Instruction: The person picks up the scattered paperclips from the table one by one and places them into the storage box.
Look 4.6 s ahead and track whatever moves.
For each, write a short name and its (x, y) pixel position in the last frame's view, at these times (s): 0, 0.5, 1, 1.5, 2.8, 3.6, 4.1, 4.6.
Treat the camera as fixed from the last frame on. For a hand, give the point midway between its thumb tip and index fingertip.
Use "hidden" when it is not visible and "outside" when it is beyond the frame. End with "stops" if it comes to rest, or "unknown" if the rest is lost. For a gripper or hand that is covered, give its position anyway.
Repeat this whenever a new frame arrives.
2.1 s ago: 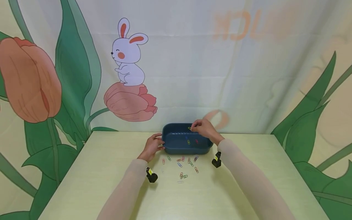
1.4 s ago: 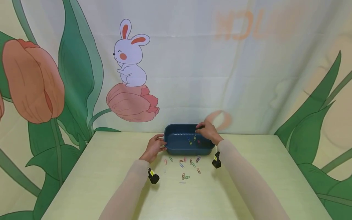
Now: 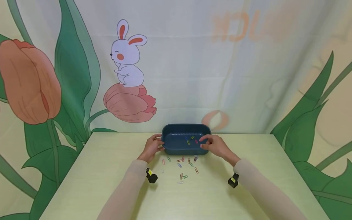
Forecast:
white paperclip: (180, 183) (180, 183) (180, 183) (180, 183) (181, 183) (186, 171) (188, 155) (191, 137)
right hand: (194, 140) (188, 152) (183, 165) (178, 175) (180, 175) (183, 164) (186, 151) (187, 135)

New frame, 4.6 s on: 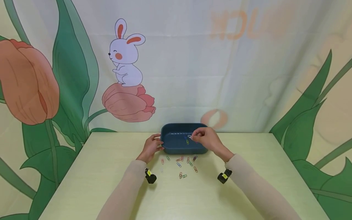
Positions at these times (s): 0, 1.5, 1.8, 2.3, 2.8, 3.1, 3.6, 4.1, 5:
white paperclip: (190, 136) (185, 130) (181, 139) stops
right hand: (186, 135) (181, 128) (181, 128) (182, 128) (187, 134) (187, 140) (188, 151) (189, 158) (190, 162)

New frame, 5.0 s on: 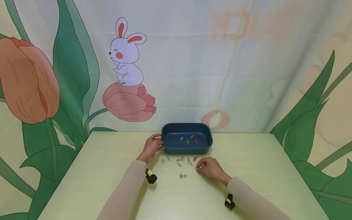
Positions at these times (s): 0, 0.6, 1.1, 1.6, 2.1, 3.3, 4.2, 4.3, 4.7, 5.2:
red paperclip: (196, 169) (196, 169) (195, 171) (195, 171) (196, 170) (197, 143) (194, 130) (194, 130) (194, 130) hidden
right hand: (191, 162) (190, 163) (191, 164) (191, 165) (192, 164) (193, 140) (187, 129) stops

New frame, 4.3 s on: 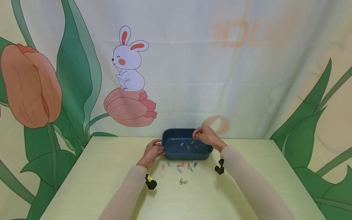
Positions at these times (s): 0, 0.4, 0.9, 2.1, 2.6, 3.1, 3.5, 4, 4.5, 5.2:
green paperclip: (185, 182) (185, 182) (185, 182) (185, 182) (185, 182) (185, 182) (184, 181) (184, 182) (186, 182) (190, 165)
right hand: (187, 133) (188, 133) (189, 133) (186, 158) (183, 168) (181, 173) (180, 174) (181, 176) (182, 175) (186, 159)

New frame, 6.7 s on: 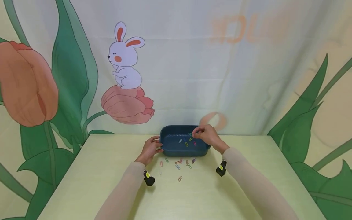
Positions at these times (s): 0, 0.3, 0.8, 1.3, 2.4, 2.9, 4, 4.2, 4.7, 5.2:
right hand: (187, 132) (185, 131) (183, 129) (183, 129) (183, 134) (181, 145) (184, 159) (185, 160) stops

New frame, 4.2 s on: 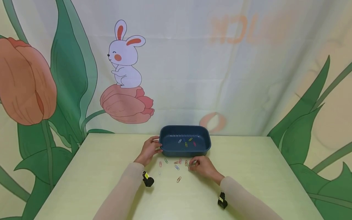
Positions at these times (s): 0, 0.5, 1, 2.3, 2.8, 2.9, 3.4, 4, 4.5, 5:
green paperclip: (189, 166) (189, 166) (187, 169) (193, 162) (193, 143) (193, 141) (191, 130) (188, 131) (186, 136) hidden
right hand: (184, 160) (183, 160) (185, 163) (188, 155) (189, 140) (189, 137) (188, 129) (184, 129) stops

